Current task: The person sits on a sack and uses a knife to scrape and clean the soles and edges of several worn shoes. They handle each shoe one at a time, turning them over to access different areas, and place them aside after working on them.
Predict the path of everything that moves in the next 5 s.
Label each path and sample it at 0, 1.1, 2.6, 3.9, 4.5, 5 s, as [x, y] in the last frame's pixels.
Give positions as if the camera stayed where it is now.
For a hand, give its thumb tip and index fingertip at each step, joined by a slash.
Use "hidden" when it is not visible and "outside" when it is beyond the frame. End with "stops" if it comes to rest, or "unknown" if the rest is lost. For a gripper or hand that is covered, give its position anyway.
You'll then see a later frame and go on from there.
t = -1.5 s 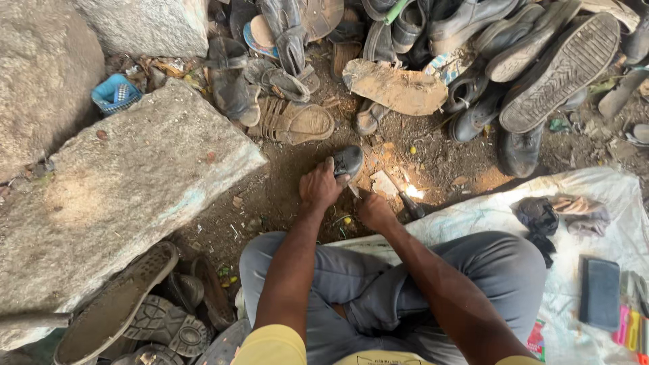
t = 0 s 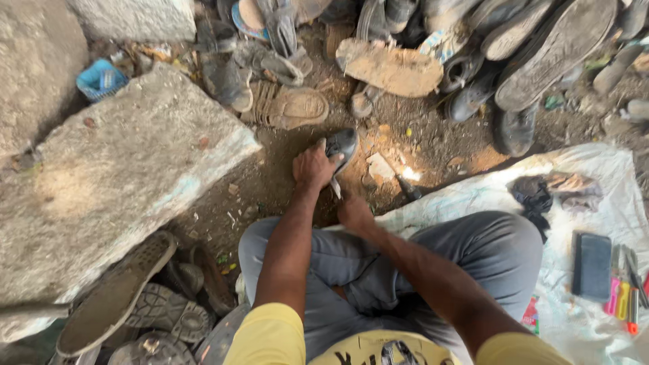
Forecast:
knife: [338, 192] [333, 194] [363, 185] [352, 182] [345, 184] [347, 193]
left hand: [341, 157]/[321, 143] [338, 152]/[319, 137] [324, 168]/[310, 153] [326, 146]/[315, 141] stops
right hand: [341, 202]/[343, 197] [335, 210]/[342, 203] [363, 199]/[369, 187] [356, 191]/[357, 180] [345, 185]/[349, 179] [351, 206]/[353, 191]

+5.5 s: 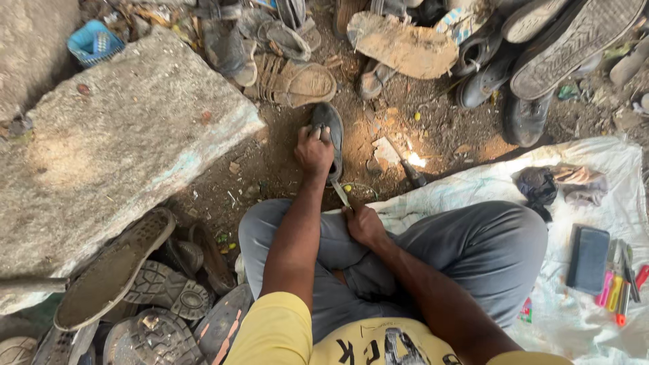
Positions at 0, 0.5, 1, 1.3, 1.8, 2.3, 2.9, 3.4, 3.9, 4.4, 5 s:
knife: [343, 197] [339, 196] [339, 195] [367, 190] [375, 185] [365, 179] [356, 191] [379, 174] [366, 176] [361, 175] [354, 171]
small black shoe: [327, 140] [326, 144] [329, 144] [336, 147] [342, 152] [328, 136] [329, 135] [324, 163] stops
left hand: [325, 129]/[319, 131] [325, 134]/[319, 134] [330, 134]/[320, 134] [359, 190]/[341, 172] [365, 169]/[357, 166] [361, 154]/[351, 155] [361, 152]/[353, 156] [363, 163]/[352, 159] [358, 153]/[347, 151] [359, 149]/[348, 148] [355, 141]/[347, 146]
right hand: [344, 208]/[349, 197] [340, 205]/[343, 194] [339, 202]/[342, 195] [369, 198]/[373, 192] [378, 193]/[379, 189] [368, 187]/[370, 188] [357, 207]/[362, 203] [383, 186]/[386, 178] [362, 182]/[366, 175] [355, 182]/[363, 172] [348, 176]/[352, 167]

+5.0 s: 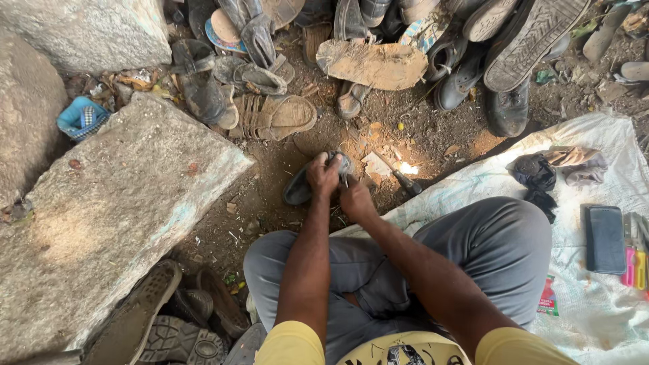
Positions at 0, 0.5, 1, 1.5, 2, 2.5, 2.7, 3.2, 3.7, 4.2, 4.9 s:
knife: [345, 182] [340, 202] [333, 203] [350, 202] [348, 183] [353, 196] [349, 192] [341, 182] [345, 201] [342, 206] [351, 201]
small black shoe: [315, 177] [319, 175] [317, 170] [326, 176] [330, 169] [334, 172] [334, 170] [313, 156] [320, 156] [321, 156] [312, 167]
left hand: [339, 154]/[333, 160] [335, 149]/[329, 154] [322, 142]/[323, 149] [348, 183]/[322, 151] [335, 157]/[316, 156] [334, 162]/[324, 162] [333, 157]/[325, 158] [306, 144]/[293, 140] [337, 148]/[289, 133] [335, 142]/[288, 131] [315, 149]/[268, 153]
right hand: [340, 189]/[342, 179] [338, 213]/[342, 201] [331, 221]/[330, 207] [353, 209]/[355, 197] [352, 189]/[357, 189] [358, 198]/[359, 188] [356, 206]/[357, 195] [349, 186]/[355, 193] [353, 211]/[355, 200] [342, 217]/[345, 209] [357, 205]/[358, 203]

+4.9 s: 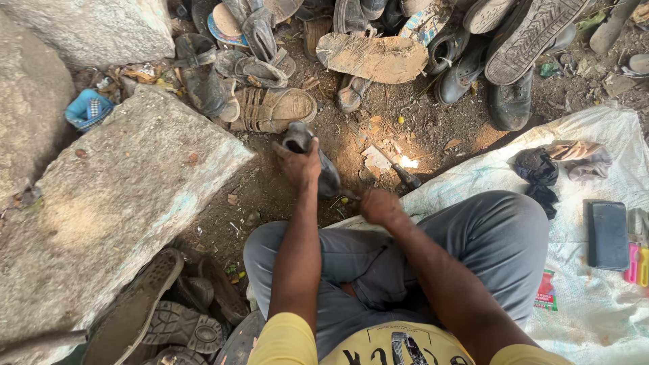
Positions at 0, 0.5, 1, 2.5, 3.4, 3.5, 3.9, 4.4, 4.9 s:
knife: [352, 195] [357, 183] [352, 196] [349, 184] [339, 191] [340, 190] [328, 178] [377, 139] [502, 75]
small black shoe: [313, 159] [309, 159] [311, 156] [309, 175] [314, 166] [314, 163] [300, 157] [323, 154] [462, 74]
black shoe sole: hidden hidden hidden hidden [331, 168] [331, 168] [331, 168] [324, 170] [318, 173]
left hand: [316, 142]/[270, 146] [340, 155]/[330, 155] [340, 147]/[329, 152] [328, 150]/[320, 146] [316, 133]/[306, 132] [317, 133]/[305, 129] [313, 178]/[296, 149] [309, 158]/[307, 147] [318, 180]/[297, 155]
right hand: [358, 199]/[359, 197] [362, 189]/[366, 183] [359, 211]/[361, 203] [356, 183]/[363, 207] [345, 204]/[348, 198] [344, 200]/[347, 194] [336, 190]/[338, 177] [369, 164]/[373, 154] [505, 83]/[506, 85]

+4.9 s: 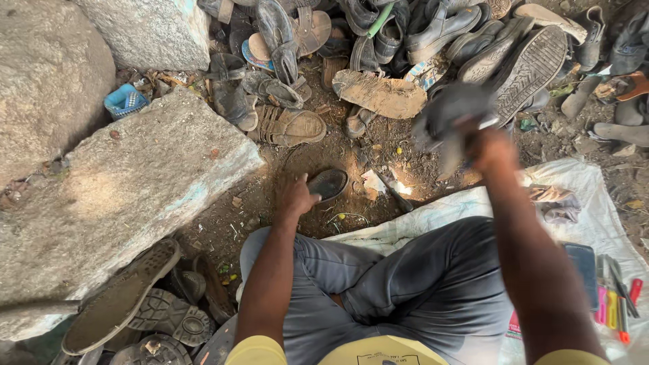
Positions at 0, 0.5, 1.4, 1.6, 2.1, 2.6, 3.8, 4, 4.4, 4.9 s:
knife: [487, 123] [417, 159] [375, 165] [368, 164] [358, 156] [366, 151] [356, 183] [358, 180] [354, 187] [352, 184]
black shoe sole: [322, 188] [321, 173] hidden hidden hidden hidden hidden hidden hidden hidden
dusty grey-black shoe: [229, 89] [229, 89] [229, 89] [229, 89] [230, 92] [297, 148] [308, 181] [311, 177] [312, 164] [311, 162]
left hand: [320, 198]/[304, 174] [320, 195]/[301, 169] [143, 313]/[111, 327] [271, 188]/[252, 176] [246, 88]/[235, 83] [293, 140]/[269, 131] [316, 182]/[307, 177] [323, 185]/[313, 181] [325, 174]/[316, 172] [326, 171]/[319, 170]
right hand: [489, 130]/[490, 132] [416, 175]/[411, 161] [371, 183]/[378, 176] [368, 182]/[375, 172] [360, 171]/[367, 157] [365, 165]/[370, 154] [369, 191]/[372, 188] [370, 188]/[373, 185] [365, 197]/[366, 195] [361, 195]/[366, 196]

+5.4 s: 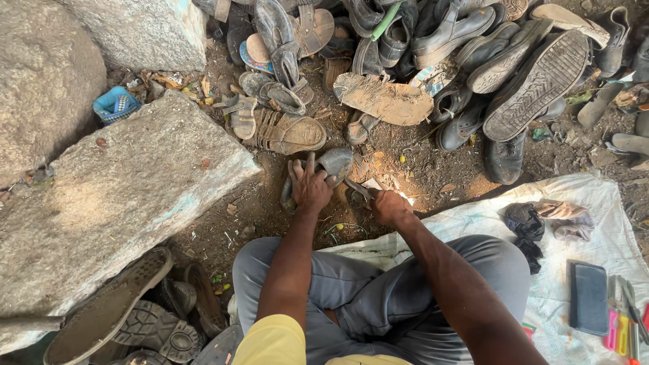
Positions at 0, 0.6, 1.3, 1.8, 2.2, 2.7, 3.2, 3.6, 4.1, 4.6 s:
knife: [361, 190] [360, 186] [357, 181] [360, 185] [348, 178] [343, 193] [341, 197] [341, 201] [339, 208] [339, 199]
left hand: [332, 181]/[321, 179] [335, 179]/[325, 176] [333, 173]/[325, 171] [334, 176]/[327, 172] [332, 172]/[325, 173] [333, 171]/[326, 167] [327, 183]/[321, 179] stops
right hand: [376, 196]/[382, 207] [370, 196]/[377, 203] [365, 190]/[369, 190] [375, 198]/[377, 200] [351, 194]/[354, 189] [345, 204]/[348, 199] [342, 209]/[348, 201] [342, 209]/[343, 204] [339, 221]/[342, 212] [339, 215]/[341, 215]

